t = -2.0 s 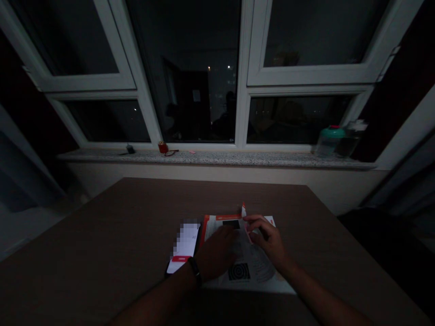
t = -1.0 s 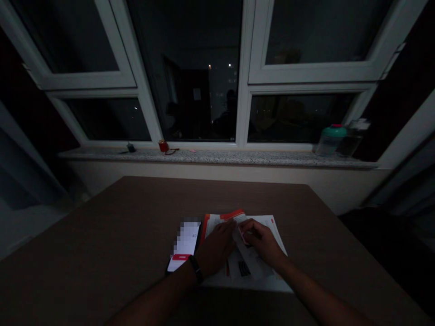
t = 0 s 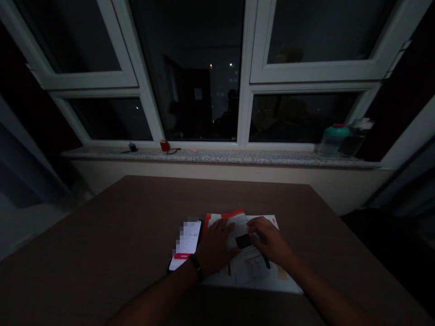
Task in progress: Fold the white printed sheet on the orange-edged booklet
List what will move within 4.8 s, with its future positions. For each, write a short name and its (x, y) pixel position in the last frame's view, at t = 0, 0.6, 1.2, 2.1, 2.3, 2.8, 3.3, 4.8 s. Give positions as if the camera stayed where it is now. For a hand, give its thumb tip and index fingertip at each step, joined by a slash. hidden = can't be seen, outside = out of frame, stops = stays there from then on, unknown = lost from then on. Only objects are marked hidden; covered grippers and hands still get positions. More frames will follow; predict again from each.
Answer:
left hand: (239, 252)/(235, 225) (231, 247)/(238, 227) (235, 254)/(235, 228) (236, 256)/(239, 231) stops
right hand: (253, 235)/(250, 235) (252, 237)/(248, 237) (251, 238)/(247, 238) (258, 229)/(258, 234) (255, 232)/(256, 232) (256, 232)/(255, 232) (256, 234)/(255, 231) (249, 251)/(240, 236)

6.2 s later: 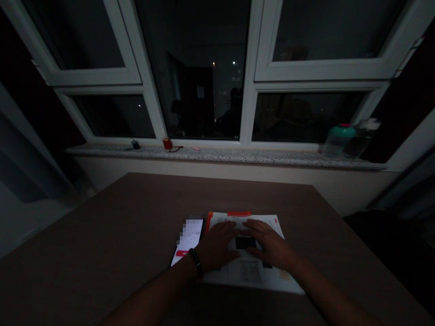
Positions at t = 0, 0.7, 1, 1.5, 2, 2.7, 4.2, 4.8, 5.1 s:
left hand: (239, 257)/(241, 232) (243, 267)/(242, 232) stops
right hand: (250, 250)/(240, 232) (252, 240)/(246, 229) (258, 233)/(256, 231) (258, 235)/(257, 232) (264, 230)/(263, 231) (264, 234)/(263, 235) (264, 234)/(263, 235) (258, 236)/(261, 234) (260, 238)/(261, 233)

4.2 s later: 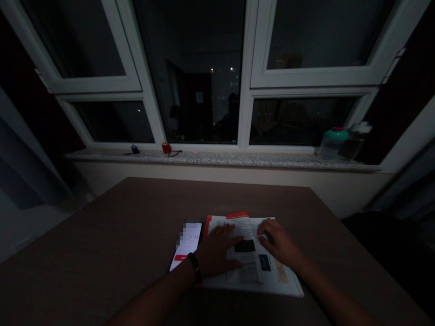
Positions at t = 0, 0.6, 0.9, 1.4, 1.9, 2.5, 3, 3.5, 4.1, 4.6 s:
left hand: (240, 269)/(243, 239) (241, 269)/(243, 239) (241, 269)/(243, 239) (240, 270)/(243, 239) (241, 277)/(244, 239) (239, 275)/(243, 239) (238, 270)/(243, 240) (238, 275)/(243, 239) (237, 264)/(238, 232) (235, 257)/(234, 228)
right hand: (262, 237)/(261, 237) (256, 239)/(260, 237) (259, 241)/(260, 236) (259, 246)/(258, 237) (260, 249)/(259, 238) (261, 255)/(257, 238) (261, 260)/(256, 238) (261, 258)/(255, 236) (255, 263)/(247, 241) (255, 262)/(247, 240)

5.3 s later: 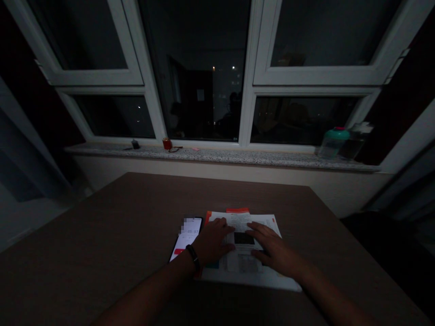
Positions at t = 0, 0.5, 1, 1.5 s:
left hand: (234, 249)/(236, 231) (231, 247)/(240, 236) (237, 259)/(240, 238) (236, 258)/(240, 238)
right hand: (254, 253)/(246, 234) (254, 253)/(245, 233) (255, 245)/(249, 228) (257, 247)/(251, 227)

